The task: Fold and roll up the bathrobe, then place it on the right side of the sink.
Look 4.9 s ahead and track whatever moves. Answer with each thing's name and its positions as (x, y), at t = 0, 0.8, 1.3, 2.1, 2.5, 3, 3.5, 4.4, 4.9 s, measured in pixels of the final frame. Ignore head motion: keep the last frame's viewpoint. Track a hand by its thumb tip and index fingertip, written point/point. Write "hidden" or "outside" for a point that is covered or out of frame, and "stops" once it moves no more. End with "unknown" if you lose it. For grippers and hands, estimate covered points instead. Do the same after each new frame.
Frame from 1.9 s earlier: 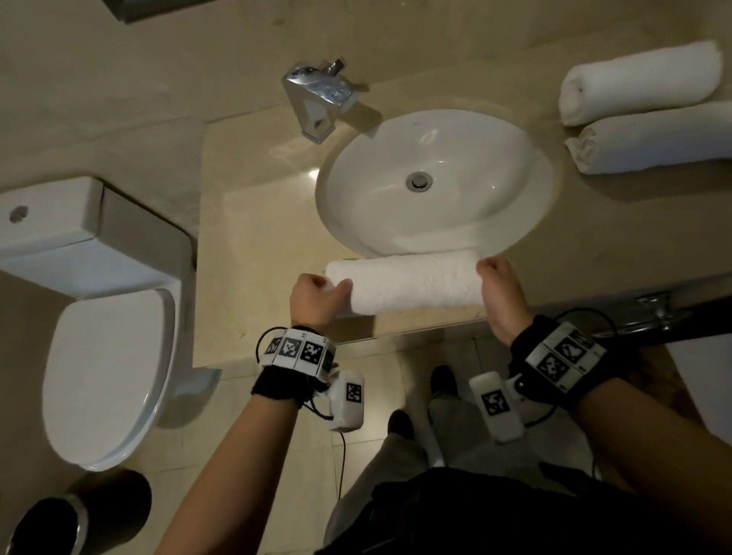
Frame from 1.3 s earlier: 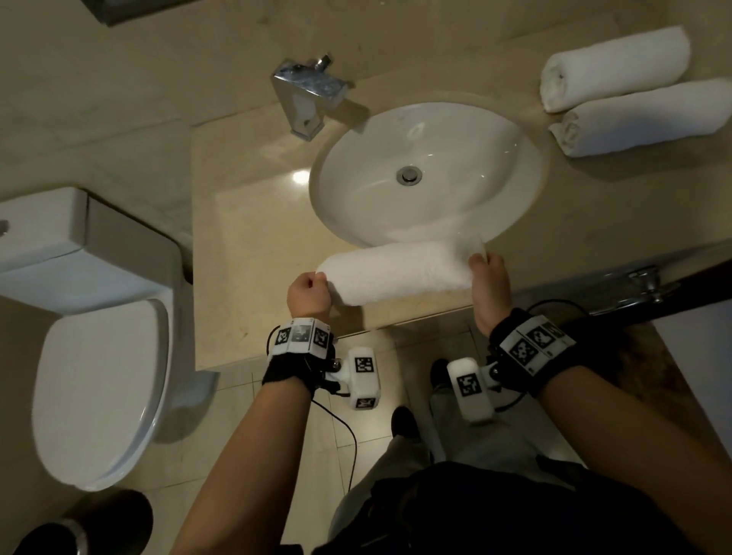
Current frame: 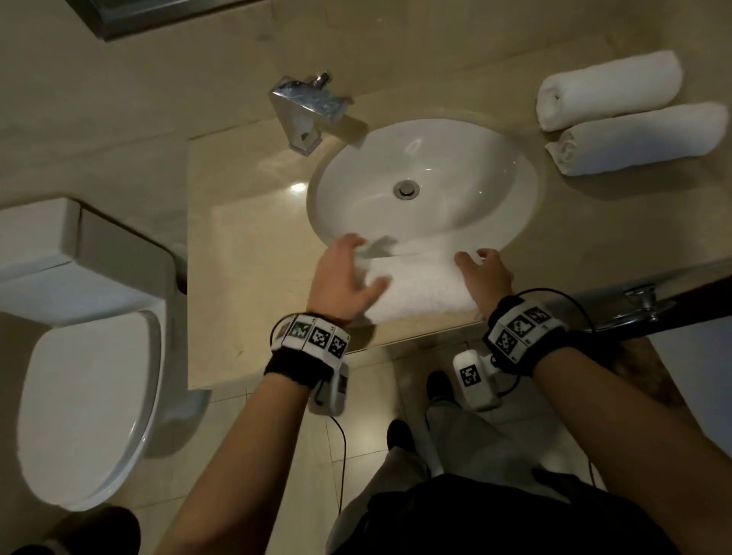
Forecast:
rolled white bathrobe: (414, 286) (421, 302) (551, 214) outside (712, 163) (727, 201) outside outside outside
left hand: (388, 270)/(362, 236) (356, 329)/(360, 304) (447, 254)/(450, 216) (605, 219)/(586, 189) (564, 197)/(535, 195) (606, 199)/(585, 217) (605, 199)/(628, 238) (603, 177)/(581, 187) (589, 208)/(605, 197)
right hand: (459, 254)/(478, 250) (448, 327)/(443, 282) (553, 260)/(533, 214) (676, 221)/(632, 173) (597, 220)/(597, 177) (619, 201)/(618, 207) (699, 151)/(673, 186) outside (664, 158)/(650, 158)

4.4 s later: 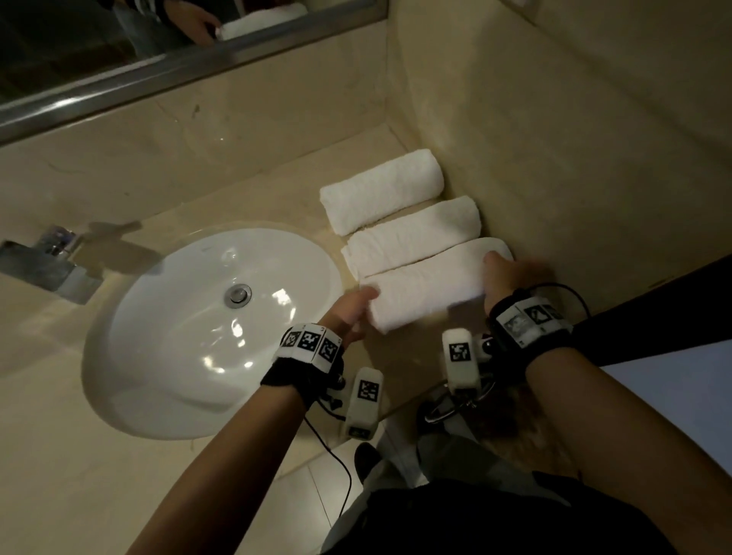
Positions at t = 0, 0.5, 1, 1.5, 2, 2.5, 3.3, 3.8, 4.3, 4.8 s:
rolled white bathrobe: (436, 284) (439, 284) (439, 267) (439, 267) (439, 267) (439, 267) (439, 267) (439, 267) (439, 267) (433, 274)
rolled white towel: (412, 237) (412, 237) (408, 238) (404, 234) (352, 197) (358, 214) (394, 236) (414, 222) (411, 233) (403, 229)
left hand: (378, 292)/(373, 294) (372, 327)/(377, 320) (369, 243)/(369, 258) (375, 233)/(368, 241) (316, 157)/(308, 155) (343, 137)/(361, 142) (359, 201)/(357, 224) (370, 246)/(371, 242) (376, 267)/(350, 249) (385, 295)/(384, 286)
right hand: (486, 252)/(498, 268) (427, 265)/(421, 261) (447, 236)/(439, 202) (443, 225)/(429, 198) (387, 252)/(399, 195) (348, 159)/(335, 161) (417, 195)/(408, 204) (433, 195)/(436, 215) (477, 224)/(476, 221) (465, 250)/(502, 264)

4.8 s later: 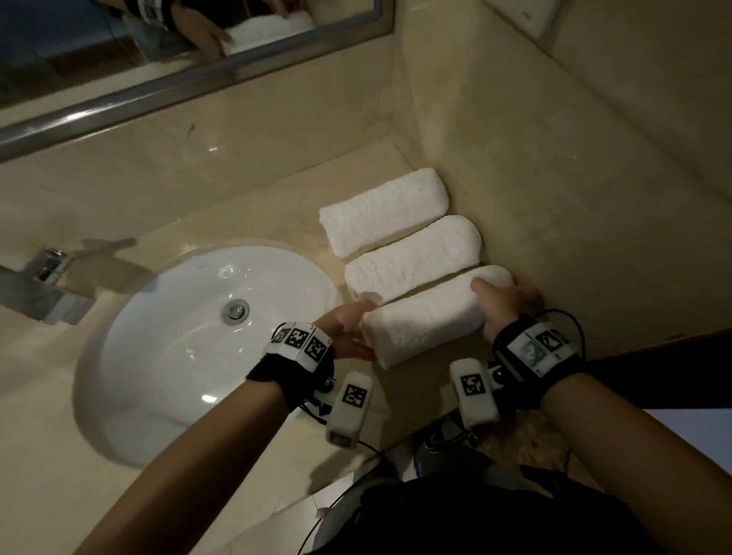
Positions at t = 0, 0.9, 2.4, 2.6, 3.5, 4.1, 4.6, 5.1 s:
rolled white bathrobe: (436, 316) (423, 302) (423, 302) (423, 302) (435, 296) (409, 259) (394, 231) (387, 217)
rolled white towel: (414, 259) (414, 259) (414, 259) (414, 259) (418, 248) (392, 213) (376, 187) (368, 171)
rolled white towel: (383, 211) (378, 198) (377, 203) (381, 206) (391, 213) (370, 178) (354, 157) (346, 146)
left hand: (386, 329)/(385, 315) (335, 230)/(308, 238) (362, 230)/(341, 222) (358, 232)/(332, 225) (357, 263)/(373, 273) (325, 222)/(352, 243) (325, 214)/(335, 217) (318, 191)/(334, 205)
right hand: (470, 279)/(508, 292) (434, 228)/(433, 215) (416, 220)/(409, 190) (419, 218)/(419, 187) (453, 293)/(427, 281) (423, 248)/(393, 228) (404, 225)/(378, 206) (400, 215)/(368, 191)

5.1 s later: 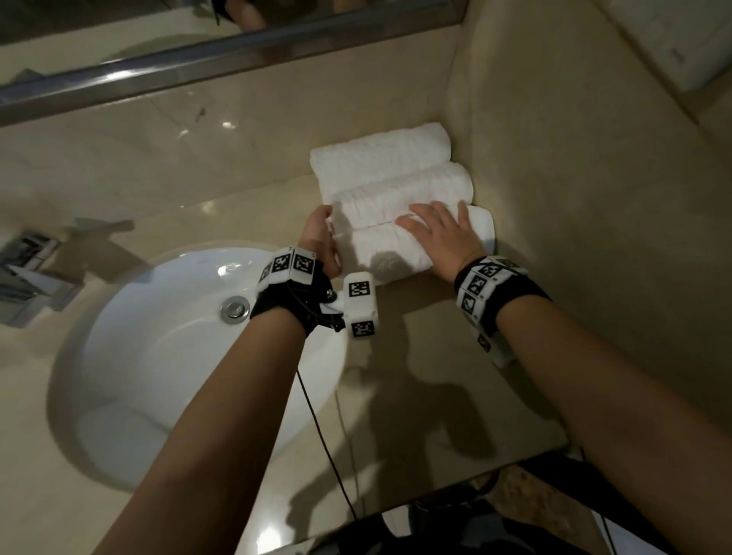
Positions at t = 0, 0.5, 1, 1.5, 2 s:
left hand: (339, 209)/(356, 227) (348, 262)/(358, 266) (349, 249)/(349, 253) (360, 214)/(340, 210) (345, 210)/(333, 208)
right hand: (429, 246)/(398, 212) (469, 266)/(464, 264) (472, 239)/(476, 234) (435, 207)/(449, 183) (452, 192)/(456, 180)

